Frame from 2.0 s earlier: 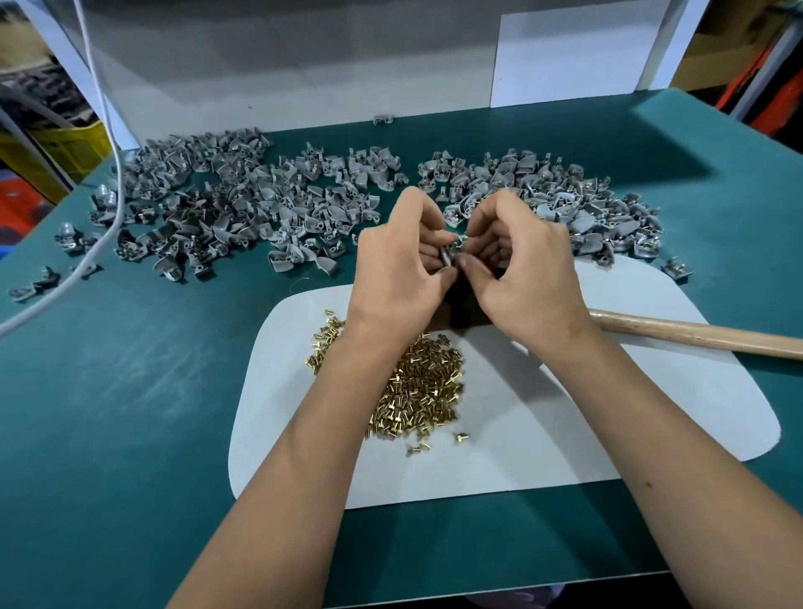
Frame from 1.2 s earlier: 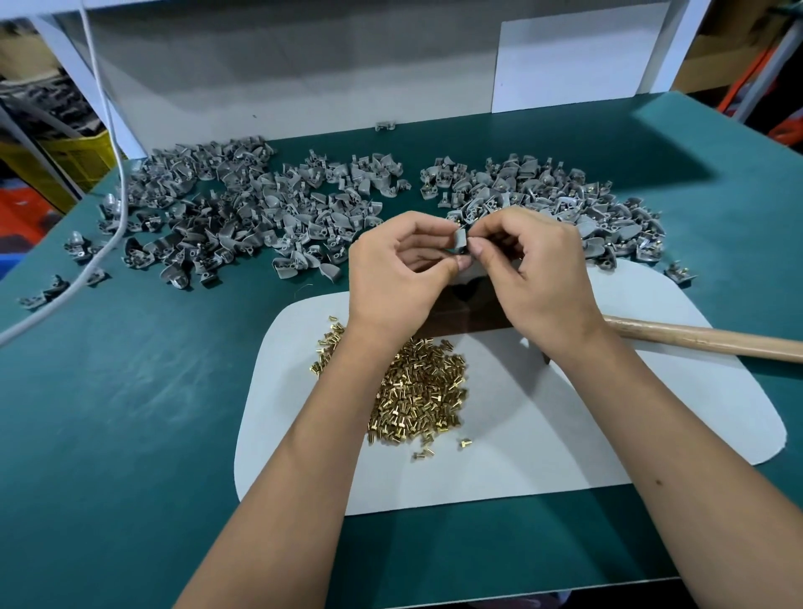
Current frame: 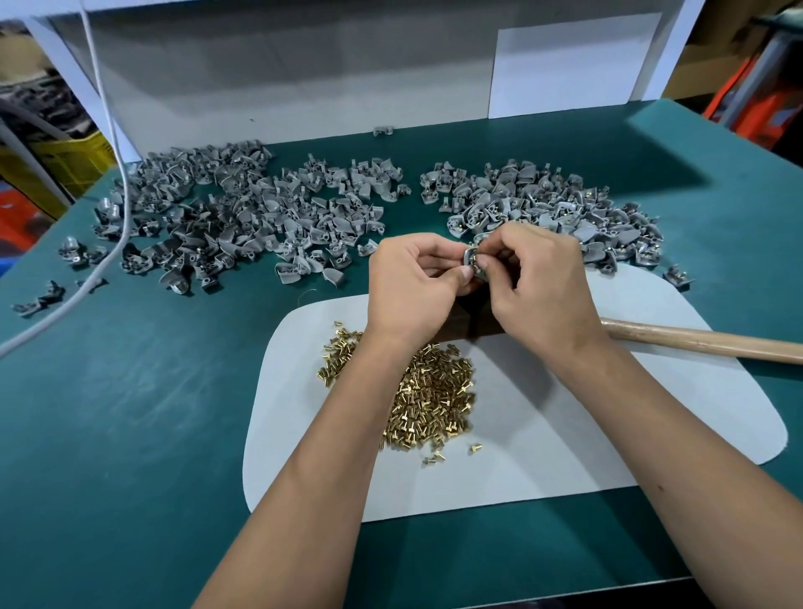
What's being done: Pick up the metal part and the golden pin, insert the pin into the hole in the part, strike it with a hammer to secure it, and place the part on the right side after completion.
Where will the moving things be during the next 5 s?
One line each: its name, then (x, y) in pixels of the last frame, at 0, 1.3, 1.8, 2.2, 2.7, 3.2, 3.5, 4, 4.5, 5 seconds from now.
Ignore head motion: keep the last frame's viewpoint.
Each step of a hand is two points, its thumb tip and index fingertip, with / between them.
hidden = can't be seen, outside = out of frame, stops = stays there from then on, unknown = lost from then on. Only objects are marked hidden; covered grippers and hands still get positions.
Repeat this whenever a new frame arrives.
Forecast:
wooden-handled hammer: (646, 333) (573, 304) (532, 212) (529, 217) (499, 247) (533, 204) (525, 213) (566, 254) (570, 335) (595, 351)
small gray metal part: (472, 260) (474, 281) (473, 280) (473, 282) (471, 285) (472, 283) (471, 283) (474, 282) (481, 286) hidden
left hand: (465, 277)/(473, 261) (461, 285)/(466, 273) (461, 290)/(454, 285) (461, 290)/(456, 285) (457, 291)/(454, 285) (461, 290)/(456, 284) (462, 290)/(457, 285) (462, 285)/(470, 286) (469, 288)/(473, 291) (405, 241)/(408, 259)
right hand: (488, 258)/(484, 259) (585, 314)/(594, 310) (521, 218)/(536, 242) (519, 216)/(546, 244) (490, 251)/(501, 260) (521, 210)/(539, 236) (516, 206)/(535, 224) (546, 269)/(567, 279) (569, 330)/(581, 321) (462, 267)/(493, 268)

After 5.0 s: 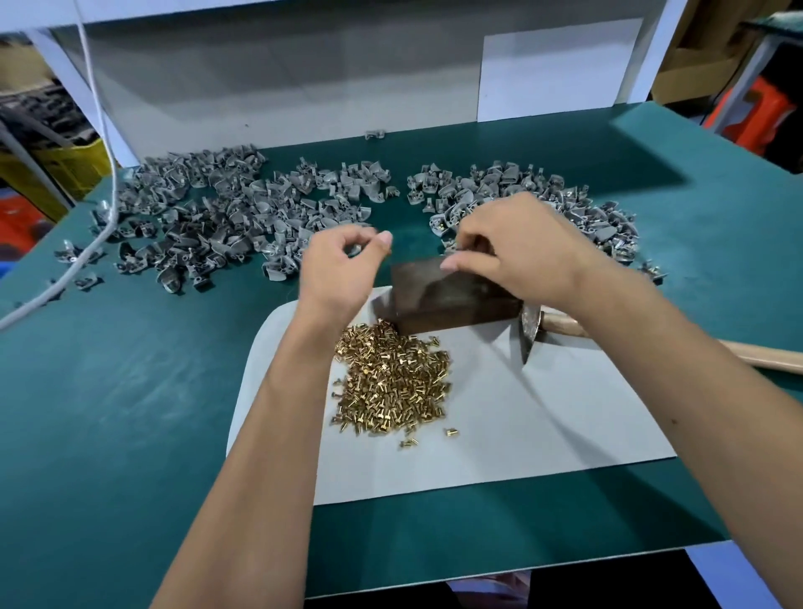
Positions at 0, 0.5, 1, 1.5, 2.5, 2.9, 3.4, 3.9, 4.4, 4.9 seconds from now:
small gray metal part: hidden hidden hidden (257, 235) (445, 251) (448, 255) (448, 262) (444, 255) (447, 245) (440, 246)
left hand: (385, 237)/(388, 255) (320, 285)/(320, 280) (261, 242)/(272, 240) (257, 239)/(259, 238) (437, 256)/(442, 243) (440, 264)/(448, 252) (443, 271)/(451, 260) (445, 277)/(437, 245) (437, 253)/(444, 250) (443, 272)/(438, 239)
right hand: (437, 261)/(468, 262) (391, 240)/(430, 242) (317, 383)/(307, 378) (320, 351)/(308, 359) (460, 249)/(459, 240) (463, 253)/(464, 243) (476, 272)/(466, 264) (460, 254)/(463, 243) (465, 243)/(459, 240) (458, 248)/(456, 248)

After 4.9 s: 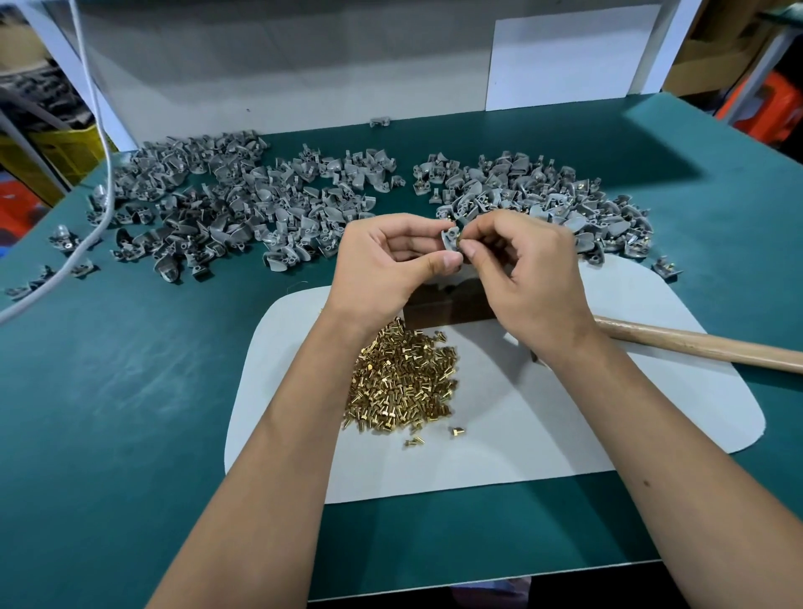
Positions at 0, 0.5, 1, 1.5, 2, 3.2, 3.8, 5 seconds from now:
wooden-handled hammer: (646, 334) (646, 334) (646, 334) (563, 261) (524, 189) (526, 182) (505, 225) (640, 332)
small gray metal part: (450, 239) (455, 246) (469, 271) (468, 271) stops
left hand: (453, 266)/(448, 231) (459, 275)/(451, 244) (462, 270)/(459, 260) (459, 278)/(458, 268) (458, 282)/(457, 272) (460, 279)/(461, 268) (458, 280)/(461, 268) (456, 269)/(463, 265)
right hand: (469, 240)/(467, 241) (473, 251)/(467, 251) (520, 278)/(531, 282) (566, 263)/(563, 272) (507, 202)/(516, 226) (513, 193)/(527, 214) (496, 232)/(520, 250) (452, 281)/(451, 262)

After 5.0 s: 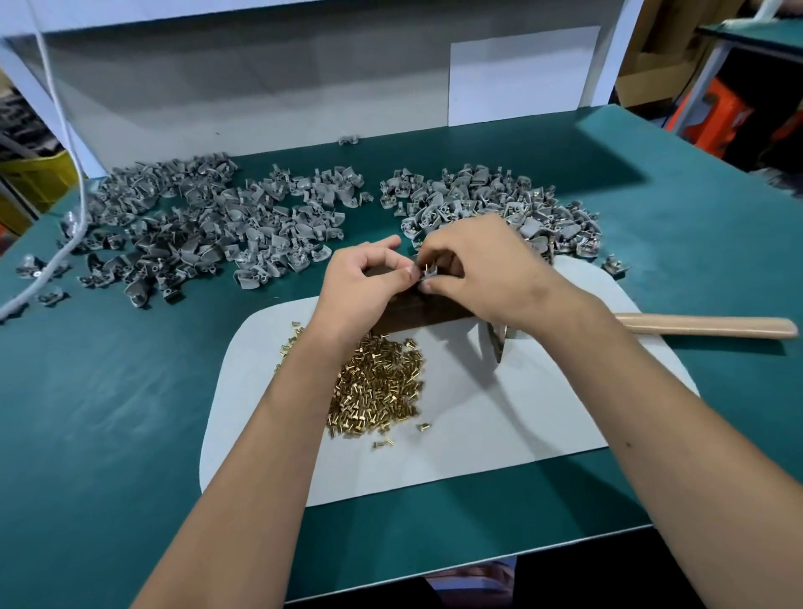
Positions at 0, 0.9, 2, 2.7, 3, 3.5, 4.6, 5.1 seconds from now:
small gray metal part: hidden hidden (298, 277) (400, 251) (403, 254) (410, 261) (404, 246) (414, 241)
left hand: (418, 276)/(423, 272) (233, 301)/(251, 288) (299, 278)/(301, 272) (407, 271)/(397, 243) (409, 279)/(401, 240) (417, 286)/(410, 252) (408, 269)/(396, 233) (413, 269)/(400, 231)
right hand: (415, 287)/(412, 270) (290, 343)/(273, 341) (346, 315)/(342, 313) (416, 251)/(423, 224) (418, 258)/(422, 234) (427, 264)/(421, 239) (420, 253)/(420, 239) (431, 235)/(429, 237)

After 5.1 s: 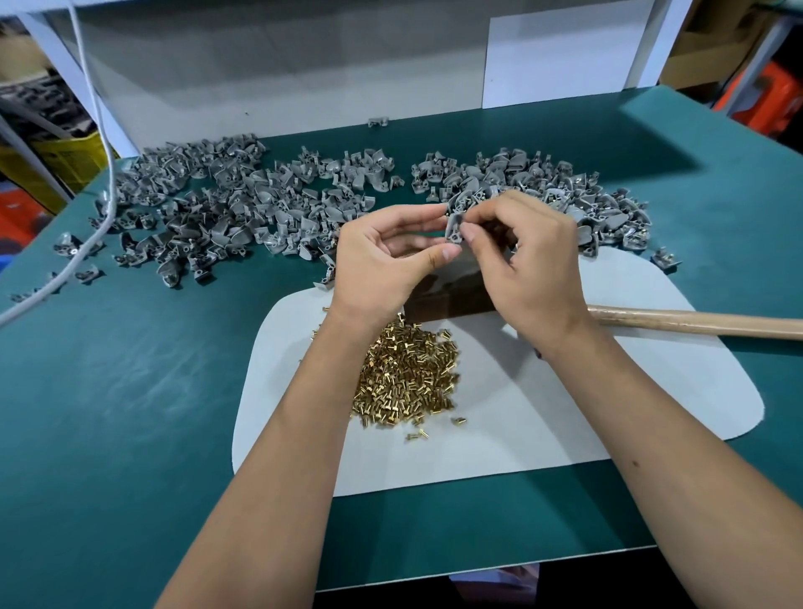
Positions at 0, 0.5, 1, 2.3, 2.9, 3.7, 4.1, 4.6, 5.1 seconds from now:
wooden-handled hammer: (646, 319) (646, 319) (646, 319) (500, 163) (487, 195) (477, 224) (483, 219) (554, 268) (570, 330)
small gray metal part: (454, 227) (456, 229) (458, 233) (457, 265) stops
left hand: (452, 256)/(439, 216) (457, 257)/(449, 229) (461, 264)/(452, 236) (452, 273)/(449, 266) (451, 275)/(447, 264) (452, 275)/(450, 263) (450, 276)/(448, 264) (446, 268)/(454, 264) (450, 268)/(458, 266)
right hand: (474, 220)/(471, 223) (476, 226)/(476, 231) (477, 234)/(475, 235) (497, 181)/(498, 202) (489, 198)/(497, 207) (471, 232)/(481, 237) (476, 222)/(490, 236) (557, 276)/(568, 271) (517, 269)/(521, 264)

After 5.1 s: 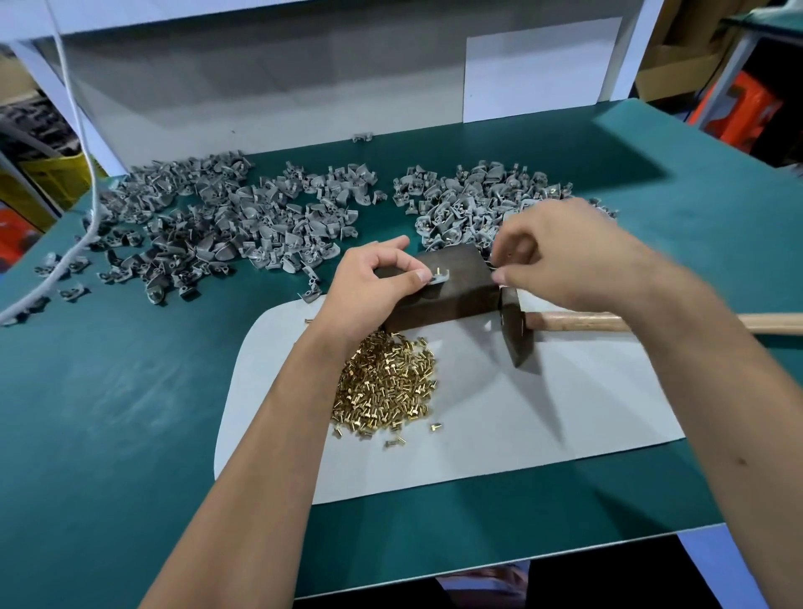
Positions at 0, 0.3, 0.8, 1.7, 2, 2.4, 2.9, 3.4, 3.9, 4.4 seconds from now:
small gray metal part: (437, 278) (420, 263) hidden hidden hidden hidden hidden hidden hidden hidden
small gray metal part: hidden hidden hidden hidden hidden hidden (321, 252) (389, 245) (404, 245) (416, 251)
golden pin: hidden hidden hidden hidden hidden hidden hidden hidden (446, 237) (423, 251)
left hand: (428, 278)/(435, 275) (416, 259)/(425, 267) (309, 257)/(310, 247) (294, 284)/(288, 269) (322, 285)/(307, 275) (294, 295)/(300, 289) (315, 252)/(308, 256) (380, 249)/(382, 241) (396, 258)/(397, 237) (413, 268)/(412, 239)
right hand: (491, 277)/(494, 273) (419, 265)/(426, 261) (441, 245)/(459, 230) (287, 377)/(284, 371) (322, 350)/(317, 359) (303, 341)/(299, 340) (369, 278)/(352, 280) (457, 243)/(447, 234) (451, 241)/(446, 224) (430, 256)/(437, 234)

